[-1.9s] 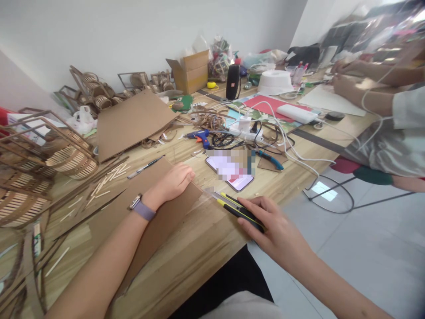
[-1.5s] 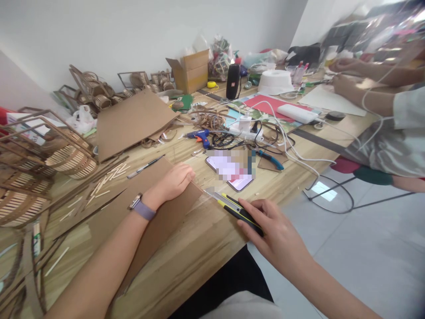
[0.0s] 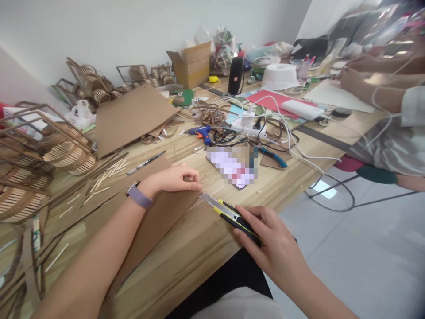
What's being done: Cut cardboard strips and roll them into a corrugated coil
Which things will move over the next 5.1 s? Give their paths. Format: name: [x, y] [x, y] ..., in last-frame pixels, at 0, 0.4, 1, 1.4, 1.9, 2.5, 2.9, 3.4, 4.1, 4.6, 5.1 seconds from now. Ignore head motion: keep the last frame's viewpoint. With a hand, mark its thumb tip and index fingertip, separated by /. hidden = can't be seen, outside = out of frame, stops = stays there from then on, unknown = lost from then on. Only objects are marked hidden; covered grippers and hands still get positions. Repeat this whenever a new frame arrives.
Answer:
yellow and black utility knife: [231, 216] [232, 215] [230, 215] [231, 216] [232, 212] [235, 214] [220, 238] [207, 231] [197, 240] [187, 249] [172, 268]
left hand: [204, 187]/[194, 190] [200, 185]/[194, 190] [200, 190]/[200, 193] [200, 190]/[201, 192] [200, 192]/[203, 193] [204, 196]/[208, 197] [212, 197]/[213, 197] [205, 186]/[206, 181] [155, 228]/[165, 206] unknown
right hand: [239, 227]/[234, 208] [240, 227]/[234, 207] [237, 226]/[232, 207] [237, 226]/[232, 207] [239, 221]/[234, 203] [244, 220]/[238, 205] [228, 244]/[218, 224] [220, 239]/[211, 218] [214, 250]/[204, 223] [207, 260]/[196, 234] [196, 280]/[186, 250]

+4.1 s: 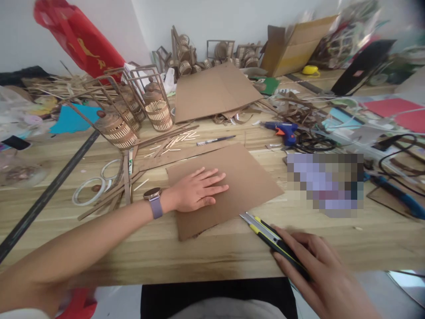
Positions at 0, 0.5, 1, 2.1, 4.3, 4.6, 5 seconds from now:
yellow and black utility knife: [270, 237] [259, 240] [242, 247] [222, 250] [237, 189] [230, 136] [233, 137]
brown cardboard sheet: [220, 189] [220, 189] [220, 189] [220, 189] [215, 167] [214, 171] [213, 166]
right hand: [279, 257]/[273, 225] [267, 261]/[262, 230] [252, 272]/[247, 238] [234, 266]/[224, 240] [246, 189]/[237, 173] [236, 139]/[234, 133] [217, 200]/[200, 179]

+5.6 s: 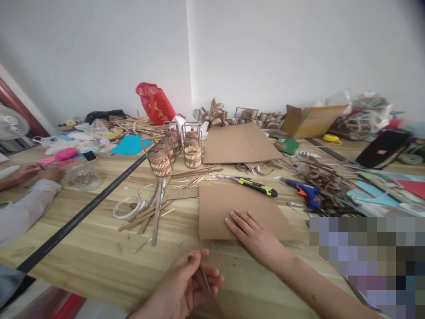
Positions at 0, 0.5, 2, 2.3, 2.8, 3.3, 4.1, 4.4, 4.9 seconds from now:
narrow cardboard strip with blue print: [214, 303] [243, 262] [260, 257] [263, 260] [239, 211] [216, 202] stops
left hand: [205, 248]/[205, 252] [197, 207]/[189, 210] [272, 234]/[266, 256] [277, 243]/[273, 265] [250, 232]/[247, 244] [236, 216]/[233, 223] [239, 220]/[232, 227] stops
right hand: [243, 233]/[224, 222] [244, 250]/[230, 249] [263, 219]/[266, 228] [270, 212]/[271, 228] [270, 211]/[265, 216] [246, 244]/[239, 246] [247, 246]/[241, 250] stops

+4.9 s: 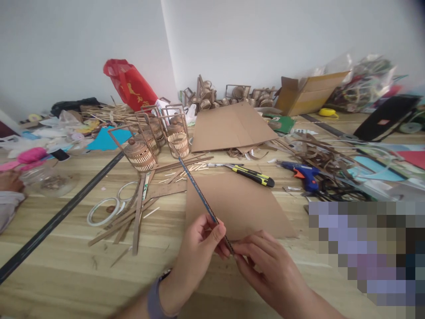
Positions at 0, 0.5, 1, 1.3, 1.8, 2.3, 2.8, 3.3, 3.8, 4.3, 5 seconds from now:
narrow cardboard strip with blue print: [204, 200] [205, 200] [207, 199] [209, 200] [221, 203] [224, 210] [216, 204] [194, 194] [196, 203] [202, 204] [214, 206]
left hand: [228, 222]/[222, 228] [230, 223]/[224, 230] [230, 224]/[226, 228] [231, 225]/[228, 227] [238, 230]/[237, 245] [241, 251]/[231, 267] [238, 238]/[238, 241] [234, 232]/[230, 233] [232, 229]/[234, 232] [231, 233]/[234, 239] [243, 248]/[229, 257]
right hand: [239, 250]/[232, 257] [242, 251]/[236, 263] [242, 251]/[237, 264] [242, 252]/[238, 265] [245, 251]/[240, 265] [248, 248]/[245, 256] [238, 248]/[242, 258] [236, 244]/[230, 248] [237, 244]/[231, 243] [240, 243]/[236, 254] [244, 245]/[242, 258]

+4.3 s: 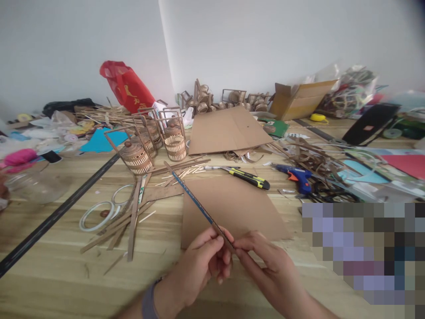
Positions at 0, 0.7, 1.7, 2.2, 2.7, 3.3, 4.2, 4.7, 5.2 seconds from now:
narrow cardboard strip with blue print: [200, 207] [211, 209] [217, 210] [218, 209] [224, 203] [228, 206] [228, 206] [225, 206] [229, 209]
left hand: [229, 236]/[231, 242] [241, 251]/[226, 260] [235, 249]/[230, 260] [230, 250]/[232, 261] [225, 253]/[233, 262] [232, 249]/[230, 260] [228, 251]/[233, 263] [231, 246]/[229, 263] [233, 249]/[231, 265]
right hand: [238, 246]/[234, 257] [241, 248]/[240, 261] [238, 248]/[236, 256] [237, 248]/[232, 251] [239, 249]/[233, 255] [239, 252]/[233, 254] [245, 247]/[241, 257] [242, 245]/[235, 254] [248, 242]/[245, 254]

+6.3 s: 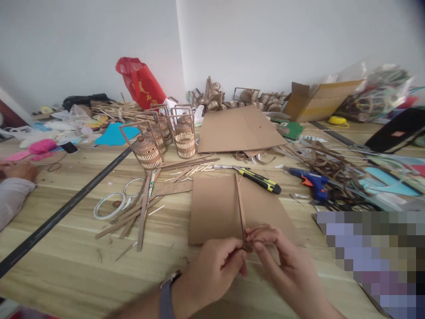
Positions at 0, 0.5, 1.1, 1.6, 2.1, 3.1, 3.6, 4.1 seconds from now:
left hand: [249, 254]/[244, 270] [248, 248]/[249, 267] [248, 245]/[249, 263] [256, 257]/[254, 265] [252, 252]/[253, 278] [254, 254]/[255, 273] [246, 249]/[245, 272] [244, 255]/[237, 273]
right hand: [253, 241]/[251, 248] [254, 245]/[247, 244] [248, 251]/[243, 246] [258, 244]/[249, 244] [256, 243]/[251, 247] [257, 244]/[249, 245] [247, 257]/[244, 239] [253, 251]/[249, 240]

